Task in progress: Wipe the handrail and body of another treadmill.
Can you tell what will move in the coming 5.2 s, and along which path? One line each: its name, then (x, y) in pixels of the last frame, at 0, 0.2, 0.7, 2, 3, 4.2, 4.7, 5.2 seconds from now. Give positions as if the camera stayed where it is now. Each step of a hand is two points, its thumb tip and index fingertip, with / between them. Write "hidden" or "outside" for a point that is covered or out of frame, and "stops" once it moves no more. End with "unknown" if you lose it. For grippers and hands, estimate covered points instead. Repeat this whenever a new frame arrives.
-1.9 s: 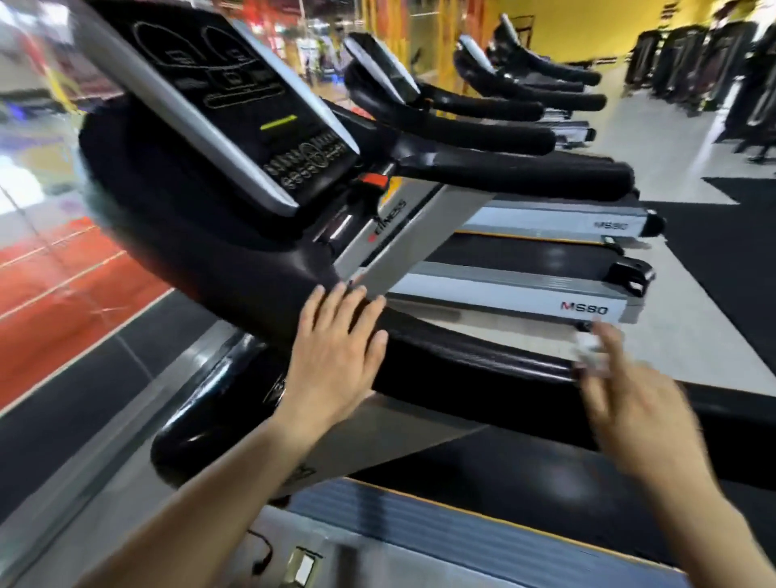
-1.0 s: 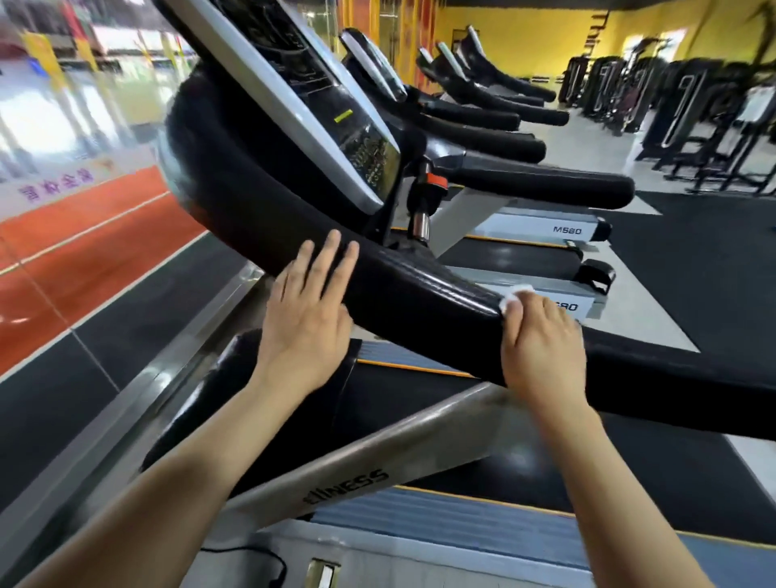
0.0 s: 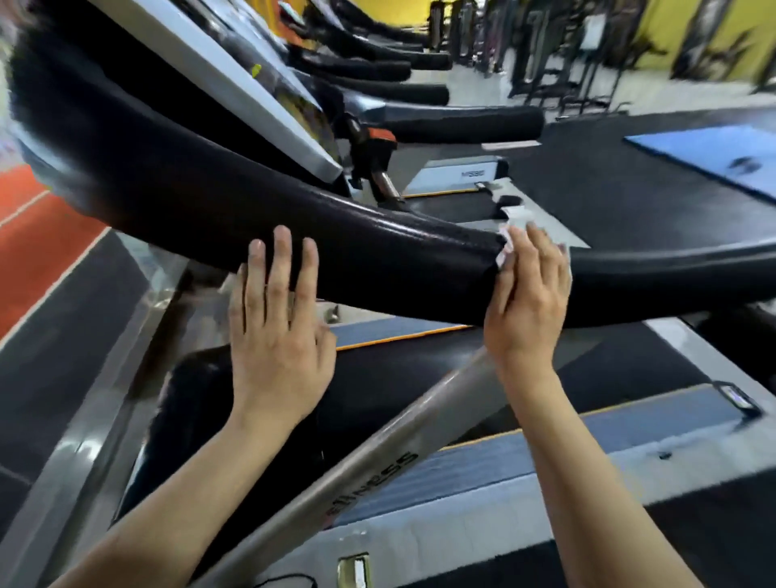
white wet wipe: (512, 234) (527, 254) (561, 404) (590, 353) (588, 345) (449, 374) (526, 387) (520, 378)
left hand: (312, 319)/(295, 243) (313, 333)/(313, 265) (424, 441)/(447, 395) (447, 404)/(462, 361) (459, 411)/(464, 370) (411, 444)/(407, 400) stops
right hand: (516, 256)/(521, 225) (494, 288)/(526, 255) (572, 405)/(566, 397) (556, 357)/(585, 346) (581, 347)/(598, 335) (460, 406)/(451, 377) (503, 392)/(531, 384) (489, 391)/(517, 375)

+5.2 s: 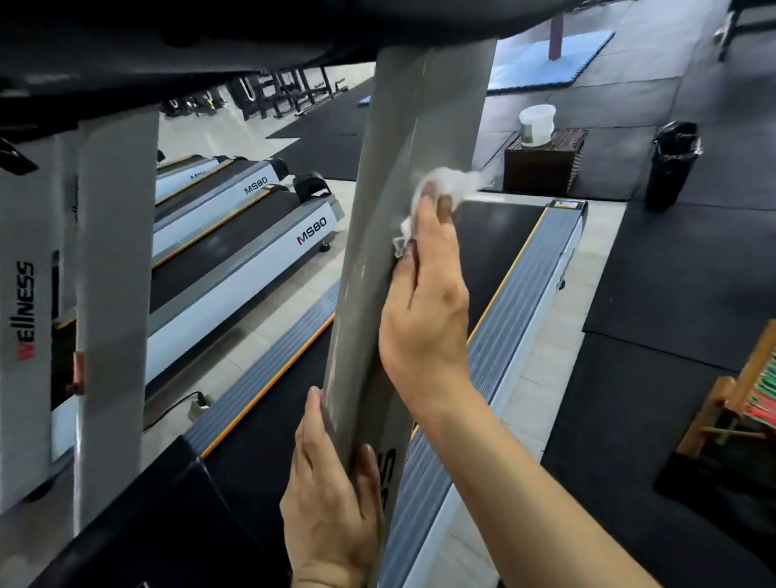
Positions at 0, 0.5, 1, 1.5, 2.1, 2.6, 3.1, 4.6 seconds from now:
white wet wipe: (439, 194) (294, 394) (389, 374) (401, 405) (369, 448) (388, 478) (372, 521) (378, 456)
left hand: (368, 447)/(316, 386) (369, 526)/(302, 457) (342, 557)/(304, 481) (343, 576)/(303, 477) (353, 569)/(304, 475) (343, 562)/(304, 475) (330, 553)/(301, 472) outside
right hand: (413, 252)/(432, 196) (332, 431)/(317, 405) (383, 425)/(385, 380) (394, 414)/(407, 375) (363, 473)/(364, 457) (376, 508)/(380, 483) (355, 558)/(355, 532) (368, 487)/(379, 432)

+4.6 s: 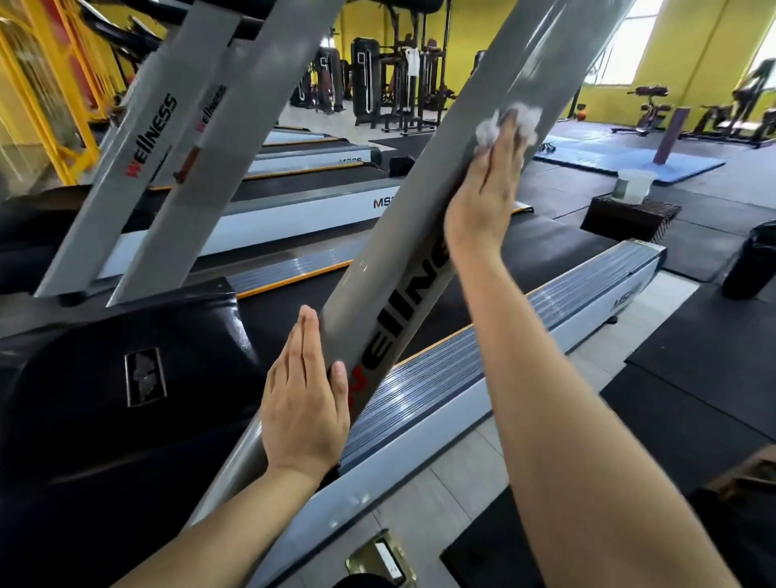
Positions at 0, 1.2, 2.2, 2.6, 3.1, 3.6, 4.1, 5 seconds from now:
white wet wipe: (509, 125) (459, 238) (321, 302) (256, 396) (316, 437) (328, 417) (400, 317) (328, 435)
left hand: (333, 363)/(305, 317) (331, 359)/(301, 313) (238, 502)/(211, 451) outside/(149, 558) (210, 529)/(206, 473) (262, 472)/(251, 417) (264, 474)/(255, 418) (200, 510)/(199, 459)
right hand: (490, 148)/(514, 115) (439, 261)/(458, 234) (325, 339)/(315, 303) (257, 420)/(255, 393) (286, 461)/(326, 424) (299, 445)/(335, 408) (369, 335)/(400, 305) (300, 450)/(333, 418)

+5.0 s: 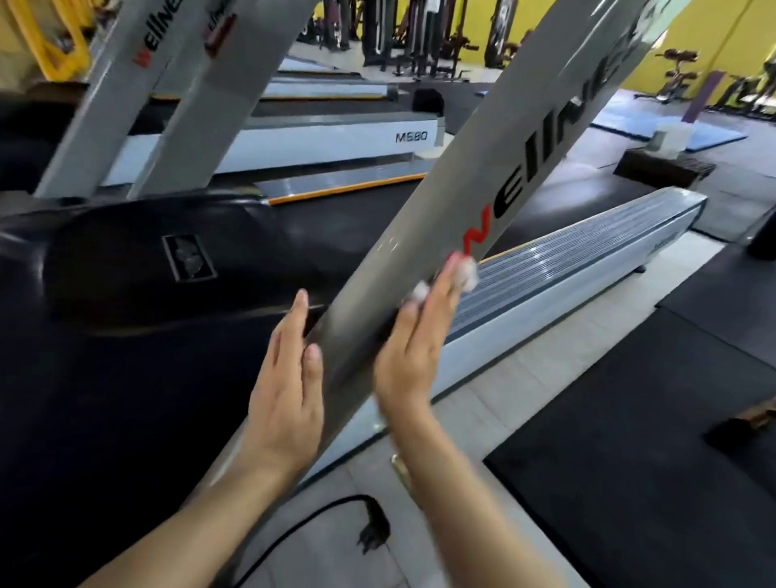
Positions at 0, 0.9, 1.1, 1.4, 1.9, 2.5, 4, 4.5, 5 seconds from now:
white wet wipe: (451, 278) (247, 398) (213, 447) (181, 504) outside (276, 384) (343, 418) (259, 549) outside
left hand: (314, 340)/(307, 292) (210, 480)/(226, 426) outside/(172, 534) outside outside (189, 466)/(209, 413) (137, 527)/(176, 466) (131, 539)/(165, 473) (134, 538)/(163, 470)
right hand: (418, 293)/(457, 260) (277, 431)/(246, 399) (256, 475)/(211, 450) (223, 530)/(174, 512) outside (304, 421)/(271, 394) (315, 426)/(355, 406) (241, 540)/(255, 528) (163, 570)/(163, 556)

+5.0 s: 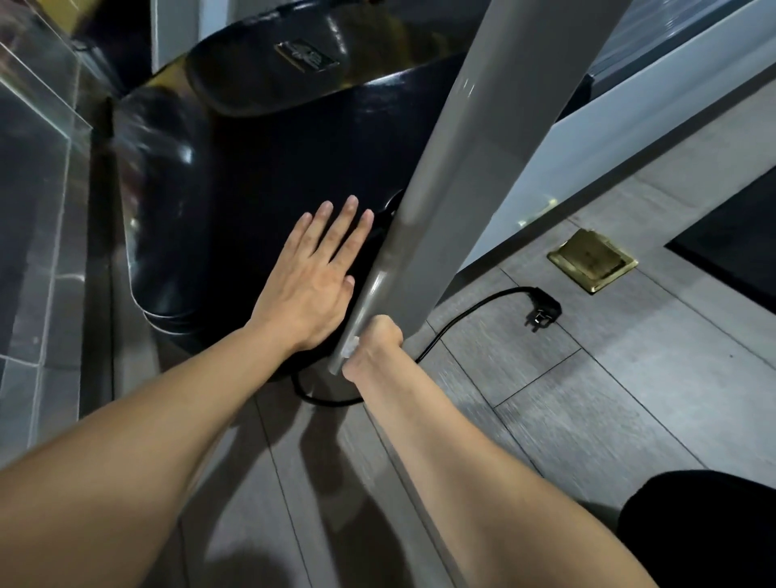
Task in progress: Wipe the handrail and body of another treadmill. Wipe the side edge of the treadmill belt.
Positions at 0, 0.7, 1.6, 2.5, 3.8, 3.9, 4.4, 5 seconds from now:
white wet wipe: (352, 347) (357, 305) (515, 99) (601, 10) outside outside hidden outside
left hand: (348, 273)/(359, 208) (330, 273)/(359, 209) (333, 277)/(360, 209) outside outside outside outside outside
right hand: (370, 319)/(364, 317) (390, 337)/(356, 315) (473, 159)/(502, 106) (536, 77)/(576, 30) outside outside unknown

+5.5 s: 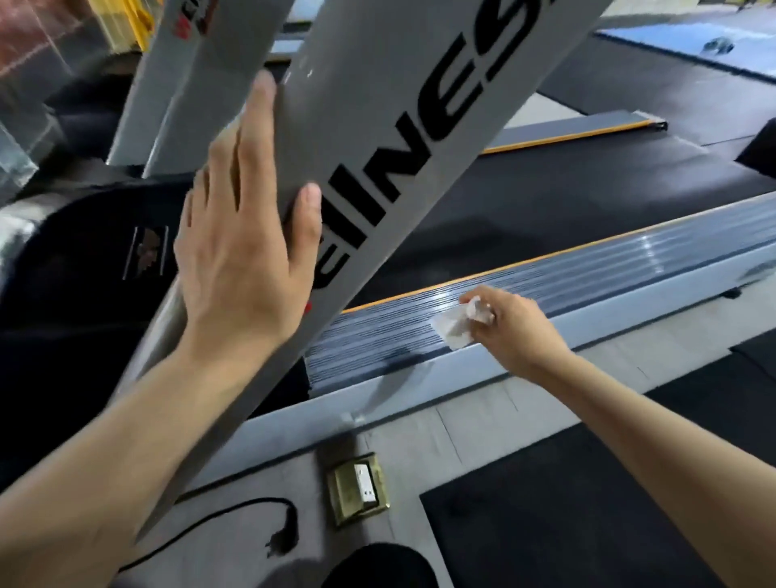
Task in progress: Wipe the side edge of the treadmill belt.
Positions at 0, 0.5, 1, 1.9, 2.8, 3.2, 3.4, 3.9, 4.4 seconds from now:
white wet wipe: (460, 321) (347, 335) (333, 321) (354, 324) (362, 305) (386, 323) (387, 323) (395, 316) (331, 347)
left hand: (303, 173)/(244, 80) (323, 453)/(323, 390) (304, 431)/(283, 382) (314, 432)/(283, 379) (320, 439)/(283, 382) (319, 439)/(282, 381) (320, 437)/(281, 381) (320, 433)/(280, 378) (336, 389)/(318, 348)
right hand: (477, 322)/(463, 306) (360, 354)/(356, 350) (342, 344)/(336, 322) (362, 348)/(356, 334) (375, 295)/(375, 297) (403, 344)/(391, 335) (414, 344)/(396, 333) (389, 348)/(400, 325) (352, 364)/(342, 356)

